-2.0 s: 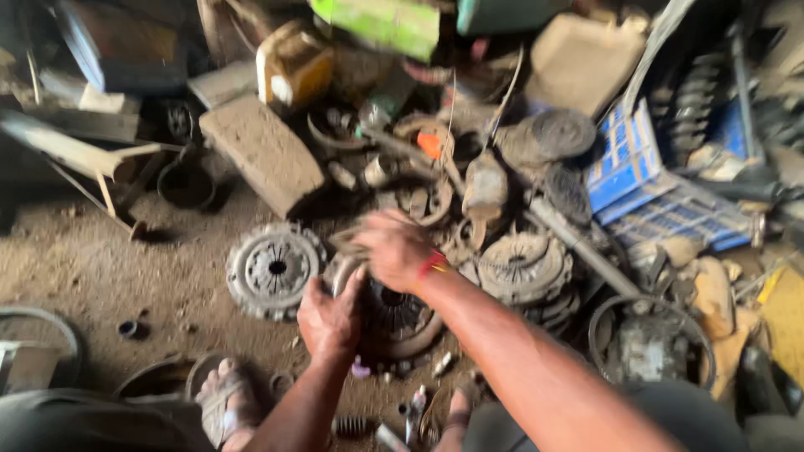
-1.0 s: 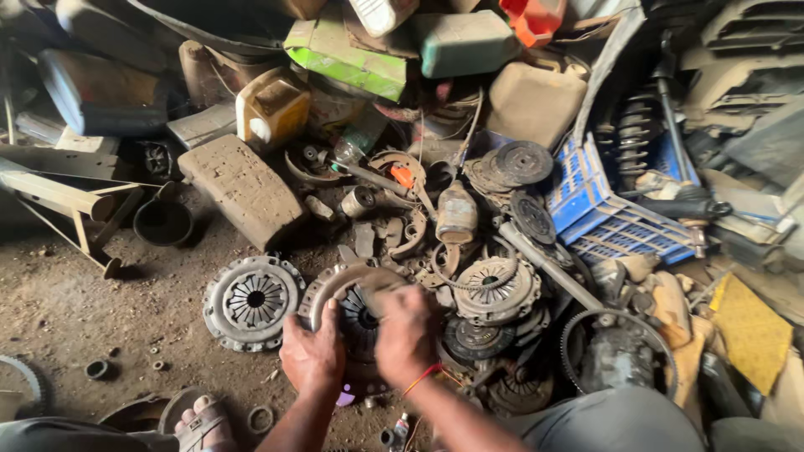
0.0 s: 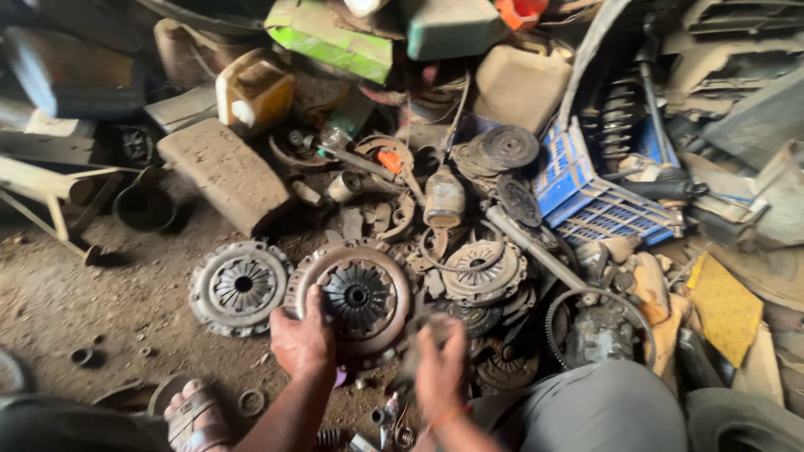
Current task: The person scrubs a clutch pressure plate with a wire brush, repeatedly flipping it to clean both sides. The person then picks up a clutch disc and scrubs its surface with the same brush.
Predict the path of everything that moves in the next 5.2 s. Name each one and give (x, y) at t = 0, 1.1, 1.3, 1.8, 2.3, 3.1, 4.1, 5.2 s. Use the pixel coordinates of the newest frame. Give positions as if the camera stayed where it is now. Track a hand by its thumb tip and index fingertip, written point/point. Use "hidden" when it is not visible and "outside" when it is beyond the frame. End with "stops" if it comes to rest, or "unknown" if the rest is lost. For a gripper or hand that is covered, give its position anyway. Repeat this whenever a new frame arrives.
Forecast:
rusty brown clutch pressure plate: (353, 300) (345, 301) (346, 302) (347, 311) (346, 295) (349, 293) (380, 282) hidden
dirty brown rag: (425, 336) (404, 265) (431, 287) (325, 241) (377, 348) (395, 326) (500, 262) (472, 287)
left hand: (314, 290)/(299, 316) (315, 273)/(283, 280) (318, 271)/(289, 279) (318, 275)/(292, 279) (314, 270)/(285, 279) (320, 269)/(286, 282) (373, 266)/(325, 261) (78, 305)/(77, 315)
right hand: (427, 329)/(430, 326) (378, 271)/(396, 279) (425, 270)/(427, 283) (349, 265)/(331, 259) (398, 363)/(380, 356) (418, 327)/(402, 311) (514, 249)/(509, 227) (488, 275)/(482, 253)

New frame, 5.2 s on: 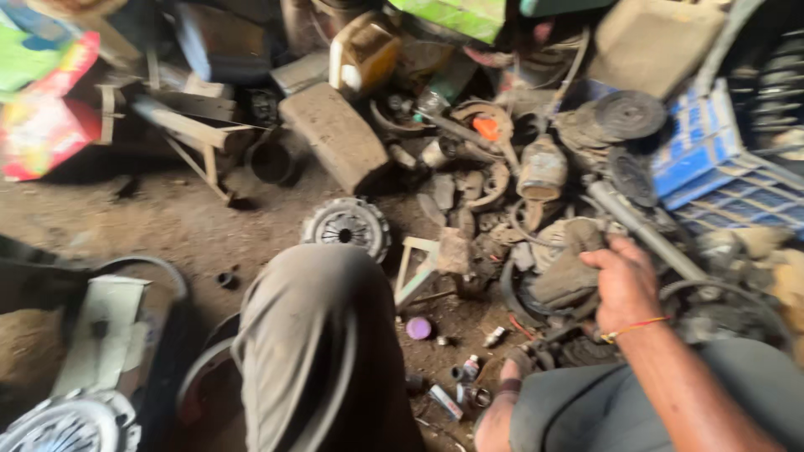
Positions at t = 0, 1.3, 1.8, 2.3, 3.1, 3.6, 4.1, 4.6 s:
silver-grey clutch pressure plate: (345, 232) (345, 232) (336, 251) (327, 267) (482, 249) (448, 246) (441, 259) (433, 259)
dirty brown rag: (568, 266) (599, 234) (619, 273) (595, 275) (619, 241) (509, 288) (488, 314) (519, 240)
left hand: (233, 249)/(230, 259) (285, 132)/(255, 146) (350, 262)/(339, 271) (335, 254)/(326, 278) (522, 269)/(469, 258) (489, 266)/(444, 258) (425, 175)/(404, 179) (366, 261)/(374, 277)
right hand: (587, 255)/(582, 231) (626, 227)/(634, 189) (628, 259)/(624, 235) (623, 267)/(616, 243) (644, 236)/(646, 205) (505, 270)/(501, 271) (493, 273)/(482, 279) (516, 240)/(520, 236)

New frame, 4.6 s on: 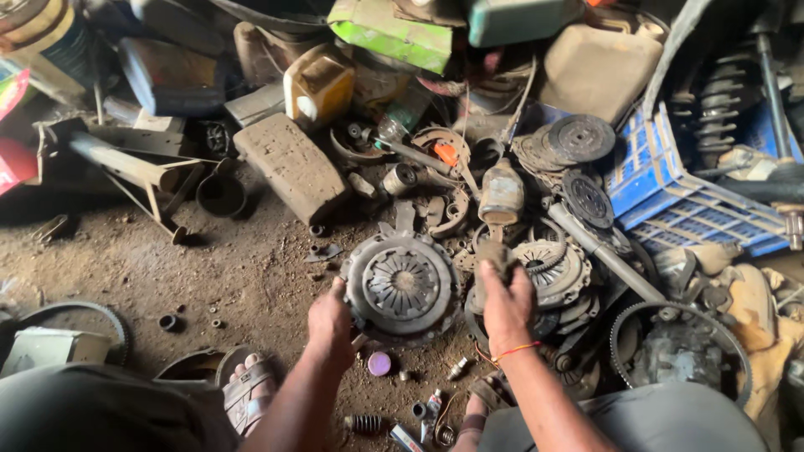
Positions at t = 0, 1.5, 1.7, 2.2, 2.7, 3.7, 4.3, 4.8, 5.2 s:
dirty brown rag: (491, 266) (470, 283) (407, 311) (423, 283) (422, 306) (449, 269) (401, 233) (402, 240) (369, 253)
left hand: (333, 284)/(343, 299) (373, 285)/(348, 284) (375, 285)/(349, 282) (375, 288)/(341, 278) (406, 284)/(383, 252) (445, 315)/(404, 255) (440, 317)/(401, 257) (409, 310)/(399, 269) (414, 313)/(406, 267)
right hand: (487, 266)/(492, 261) (492, 291)/(486, 281) (426, 313)/(418, 310) (435, 322)/(418, 308) (430, 344)/(421, 322) (463, 279)/(456, 269) (425, 254)/(414, 245) (414, 276)/(410, 251) (363, 280)/(364, 253)

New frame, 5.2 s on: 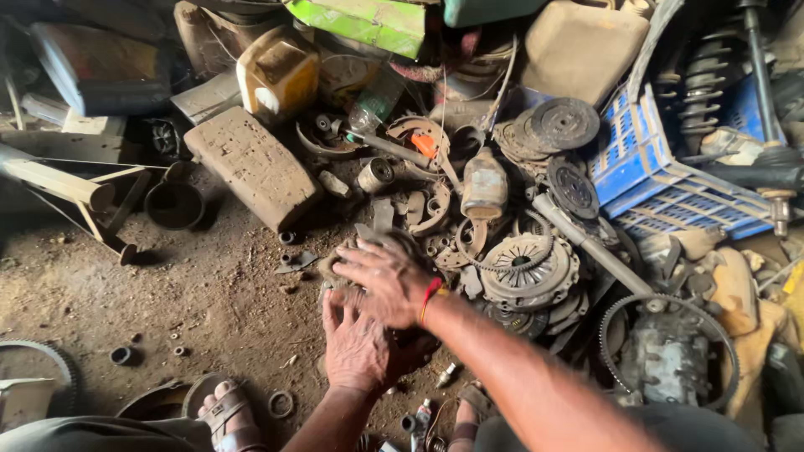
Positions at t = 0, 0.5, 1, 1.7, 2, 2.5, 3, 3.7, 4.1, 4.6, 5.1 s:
silver-grey clutch pressure plate: (379, 299) (375, 302) (380, 294) (387, 311) (386, 314) (390, 301) (380, 299) (374, 302) (378, 308) stops
dirty brown rag: (345, 264) (365, 236) (388, 245) (433, 316) (459, 314) (410, 369) (446, 267) (388, 247) (361, 234) (334, 255) (322, 237)
left hand: (398, 326)/(387, 277) (423, 334)/(372, 279) (395, 326)/(384, 285) (386, 318)/(333, 265) (363, 291)/(332, 256) (383, 241)/(356, 211) (320, 291)/(338, 289) (334, 285)/(327, 287) (356, 290)/(327, 290) stops
right hand: (341, 296)/(340, 263) (361, 264)/(378, 249) (368, 281)/(386, 253) (430, 336)/(443, 316) (453, 316)/(466, 301) (428, 344)/(426, 337) (447, 283)/(440, 280) (395, 289)/(372, 264) (379, 258)/(365, 231) (341, 275)/(336, 275) (331, 280)/(324, 276)

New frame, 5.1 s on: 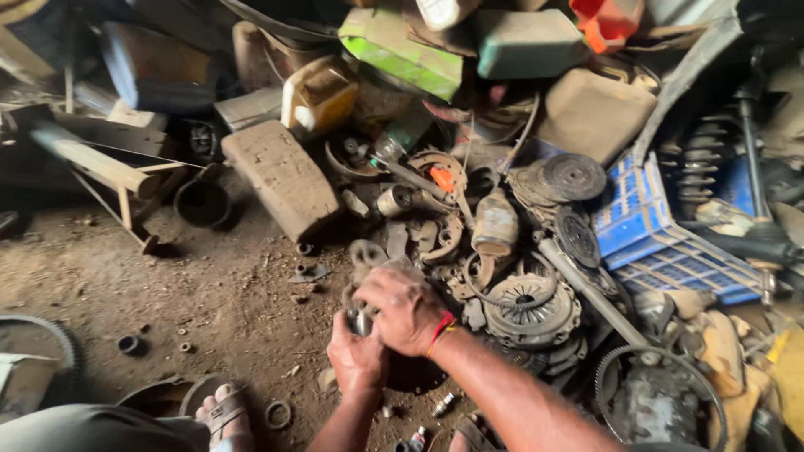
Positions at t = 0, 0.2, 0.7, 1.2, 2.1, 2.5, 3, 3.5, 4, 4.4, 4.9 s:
silver-grey clutch pressure plate: (400, 336) (408, 331) (403, 333) (416, 330) (413, 329) (417, 326) (409, 322) (412, 326) (411, 327) (411, 327) (403, 325)
dirty brown rag: (366, 261) (416, 271) (400, 241) (467, 358) (396, 262) (446, 280) (438, 274) (445, 292) (443, 281) (465, 339) (443, 290)
left hand: (381, 314)/(361, 313) (389, 316)/(363, 317) (387, 319)/(362, 315) (391, 325)/(366, 330) (464, 375)/(452, 320) (459, 372)/(450, 319) (455, 375)/(445, 322) (460, 368)/(453, 309) (460, 366)/(450, 311) (458, 370)/(451, 313) (462, 345)/(428, 290)
right hand: (370, 303)/(362, 299) (439, 292)/(419, 272) (406, 286)/(398, 270) (476, 354)/(469, 345) (399, 266)/(395, 263) (448, 289)/(448, 271) (441, 283)/(444, 277) (459, 307)/(453, 294) (445, 288)/(446, 283) (460, 340)/(467, 337) (441, 298)/(441, 291)

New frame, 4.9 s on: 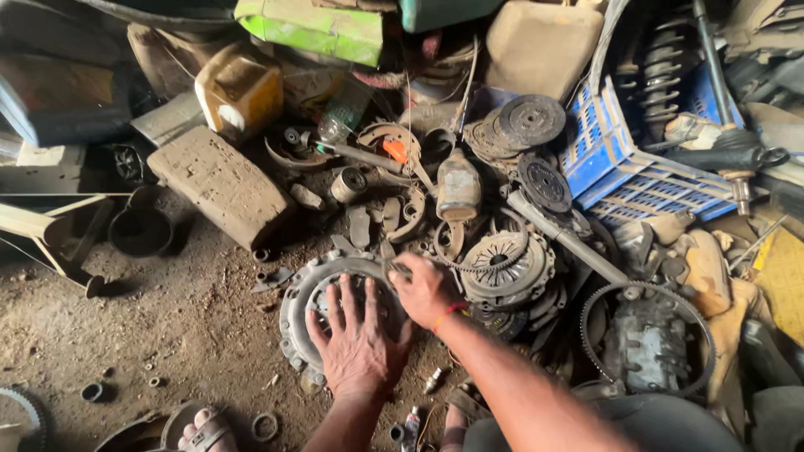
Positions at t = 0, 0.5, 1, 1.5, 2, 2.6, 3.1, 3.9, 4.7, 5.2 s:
silver-grey clutch pressure plate: (345, 316) (353, 314) (348, 312) (344, 313) (341, 320) (347, 316) (344, 315) (373, 324) (356, 316) (353, 319)
dirty brown rag: (393, 265) (420, 296) (374, 253) (403, 267) (389, 261) (421, 318) (403, 259) (425, 288) (390, 254) (430, 302)
left hand: (411, 323)/(366, 273) (394, 324)/(380, 268) (389, 331)/(376, 284) (387, 330)/(368, 280) (387, 331)/(372, 275) (388, 324)/(368, 275) (385, 323)/(364, 280) (374, 343)/(356, 285) (394, 326)/(365, 271) (392, 321)/(364, 270)
right hand: (393, 273)/(392, 266) (412, 303)/(419, 288) (374, 256)/(371, 247) (401, 273)/(405, 267) (386, 264)/(389, 258) (413, 322)/(427, 319) (396, 263)/(406, 258) (419, 290)/(429, 281) (407, 261)/(386, 257) (427, 313)/(419, 293)

